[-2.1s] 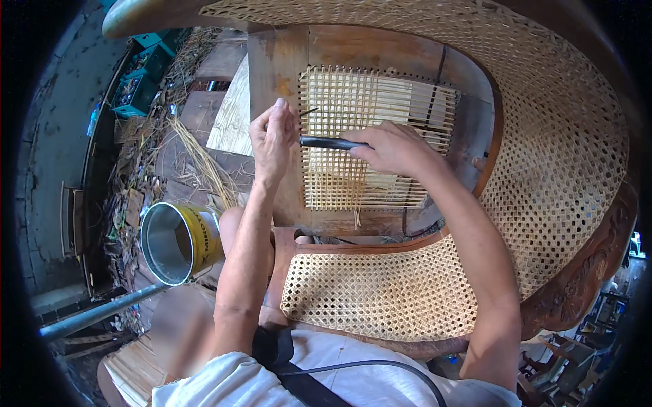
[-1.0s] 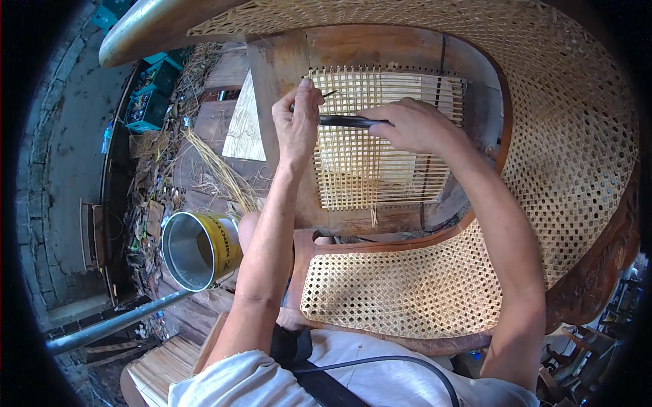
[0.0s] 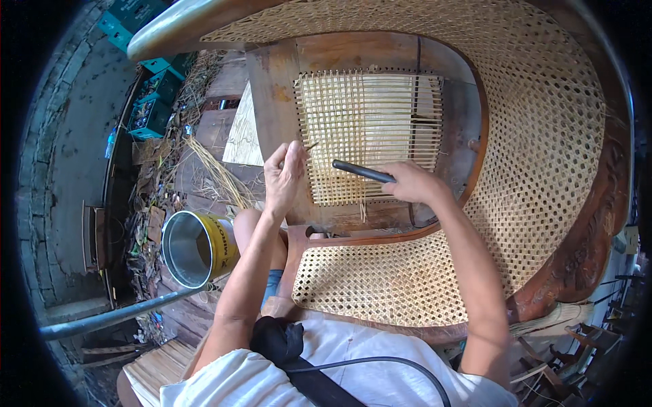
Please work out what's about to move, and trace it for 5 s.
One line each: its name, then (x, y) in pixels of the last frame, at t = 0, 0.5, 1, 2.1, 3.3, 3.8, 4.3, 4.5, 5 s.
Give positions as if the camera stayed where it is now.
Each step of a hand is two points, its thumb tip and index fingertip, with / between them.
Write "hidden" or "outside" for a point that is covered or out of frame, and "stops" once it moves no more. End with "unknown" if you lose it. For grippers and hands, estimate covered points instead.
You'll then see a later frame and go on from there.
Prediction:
dark metal rod: (381, 177) (388, 180) (374, 124) (373, 116) (346, 113) (347, 99) (347, 121) (367, 137) (379, 182)
awl with yellowish handle: (295, 156) (305, 151) (313, 86) (300, 97) (288, 98) (289, 95) (285, 98) (306, 106) (270, 126)
left hand: (296, 143)/(305, 158) (298, 131)/(316, 148) (308, 62)/(320, 88) (284, 80)/(299, 101) (278, 81)/(287, 103) (278, 78)/(289, 101) (273, 82)/(282, 108) (291, 89)/(300, 113) (256, 116)/(271, 139)
right hand: (385, 185)/(388, 179) (391, 187)/(385, 171) (387, 129)/(377, 119) (383, 121)/(373, 110) (358, 117)/(349, 108) (356, 107)/(348, 96) (356, 124)/(348, 113) (375, 141)/(367, 130) (385, 186)/(383, 181)

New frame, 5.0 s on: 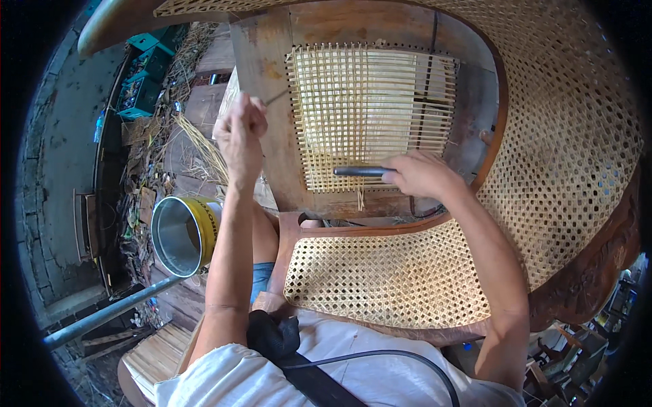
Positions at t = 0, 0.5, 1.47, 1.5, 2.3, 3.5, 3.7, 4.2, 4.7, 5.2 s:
dark metal rod: (381, 171) (390, 197) (385, 171) (385, 169) (385, 175) (348, 190) (347, 192) (385, 210) (518, 359) hidden
awl with yellowish handle: (257, 108) (320, 185) (342, 134) (343, 133) (320, 158) (352, 163) (355, 170) (436, 284) (483, 366) hidden
left hand: (240, 97)/(258, 123) (323, 176)/(331, 191) (344, 124)/(351, 142) (345, 124)/(353, 141) (316, 153)/(329, 168) (373, 157)/(363, 168) (375, 171)/(365, 179) (378, 277)/(374, 268) (280, 302)/(308, 274) (281, 273)/(306, 259)
right hand: (388, 176)/(385, 169) (395, 204)/(391, 197) (396, 174)/(386, 160) (397, 169)/(388, 156) (391, 182)/(387, 169) (345, 195)/(349, 191) (347, 203)/(349, 203) (372, 219)/(364, 227) (502, 355)/(502, 352) (445, 399)/(441, 404)

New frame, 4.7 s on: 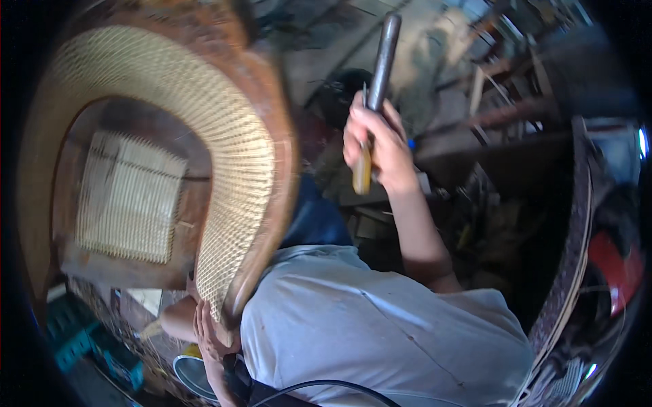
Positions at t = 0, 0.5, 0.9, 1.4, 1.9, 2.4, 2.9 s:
wooden armchair with woven cane: (153, 178) (153, 178) (162, 184) (149, 204) (120, 213) (129, 173) (173, 142)
left hand: (235, 328)/(208, 295) (224, 313)/(216, 289) (253, 327)/(235, 292) (240, 328)/(214, 291) (144, 315)/(135, 322) (224, 147)/(207, 147) (235, 333)/(230, 321)
right hand: (353, 118)/(354, 116) (482, 188)/(487, 194) (489, 201)/(495, 202) (485, 170)/(490, 166) (189, 244)/(179, 241) (232, 186)/(238, 133) (275, 83)/(280, 48)

